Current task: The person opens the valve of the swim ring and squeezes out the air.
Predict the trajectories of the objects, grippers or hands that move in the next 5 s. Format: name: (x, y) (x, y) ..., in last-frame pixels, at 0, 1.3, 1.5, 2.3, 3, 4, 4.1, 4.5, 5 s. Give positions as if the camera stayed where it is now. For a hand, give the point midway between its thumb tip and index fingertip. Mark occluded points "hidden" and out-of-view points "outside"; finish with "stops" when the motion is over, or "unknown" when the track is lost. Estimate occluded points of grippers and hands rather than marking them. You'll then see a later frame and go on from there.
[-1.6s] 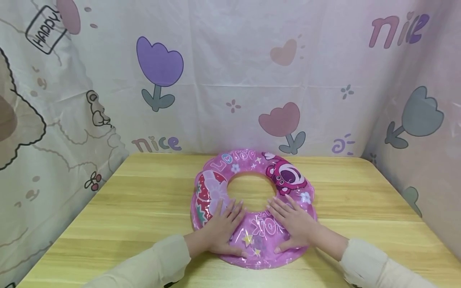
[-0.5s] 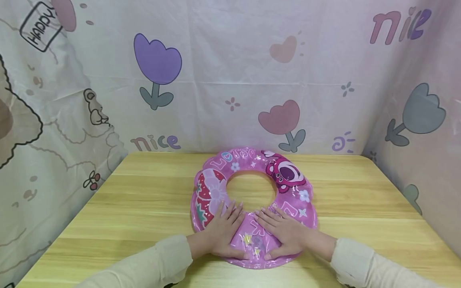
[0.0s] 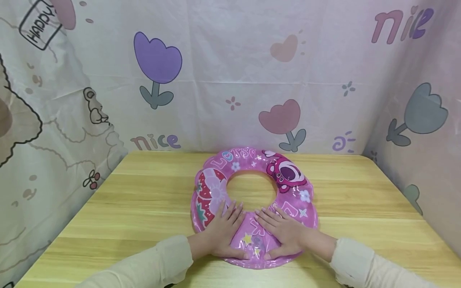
right hand: (255, 239) (280, 203) (281, 205) (279, 208) (278, 207) (276, 209) (275, 211) (266, 221) (259, 233)

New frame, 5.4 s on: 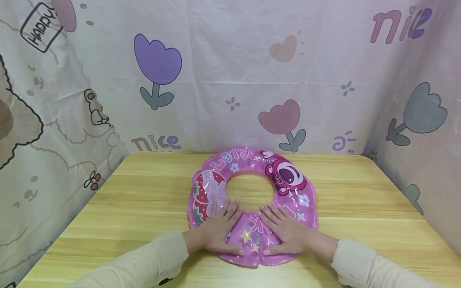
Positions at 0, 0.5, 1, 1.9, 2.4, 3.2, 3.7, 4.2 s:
pink inflatable swim ring: (253, 206) (253, 207) (252, 207) (247, 210) (249, 213) stops
left hand: (239, 231) (240, 235) (241, 231) (255, 247) (259, 240) (246, 237) unknown
right hand: (258, 233) (256, 235) (264, 231) (294, 204) (289, 193) (249, 238) (247, 242) (247, 243)

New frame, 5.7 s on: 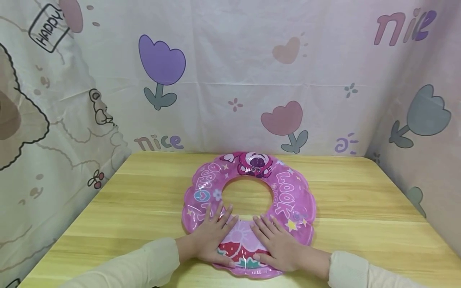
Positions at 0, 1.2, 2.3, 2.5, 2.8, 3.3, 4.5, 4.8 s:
right hand: (248, 242) (259, 236) (247, 243) (247, 243) (246, 243) (248, 242) stops

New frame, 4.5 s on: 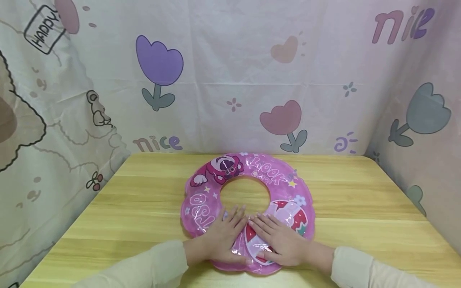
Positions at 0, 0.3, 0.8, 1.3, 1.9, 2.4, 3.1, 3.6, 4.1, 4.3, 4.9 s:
left hand: (246, 241) (245, 242) (244, 243) (235, 243) (234, 242) (222, 230) stops

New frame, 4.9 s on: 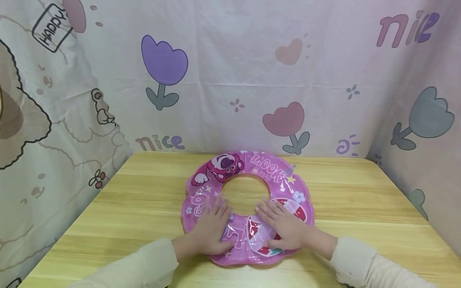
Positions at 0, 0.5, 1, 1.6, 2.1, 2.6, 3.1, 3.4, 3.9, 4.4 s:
pink inflatable swim ring: (248, 209) (248, 210) (247, 210) (249, 208) (249, 208) (249, 208) (251, 208) (250, 206) (251, 201) (251, 199)
right hand: (255, 228) (250, 237) (251, 232) (257, 228) (259, 216) (264, 214) (274, 200) stops

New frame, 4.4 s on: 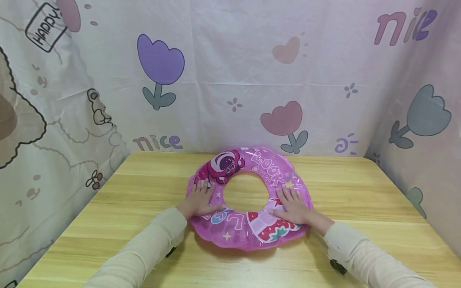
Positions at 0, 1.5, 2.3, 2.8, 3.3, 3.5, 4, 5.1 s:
pink inflatable swim ring: (249, 199) (250, 211) (254, 217) stops
left hand: (213, 196) (216, 213) (240, 240) (243, 246) (247, 251) (242, 249) (239, 251) (222, 226)
right hand: (270, 201) (251, 222) (249, 243) (250, 247) (257, 249) (262, 248) (263, 247) (278, 213)

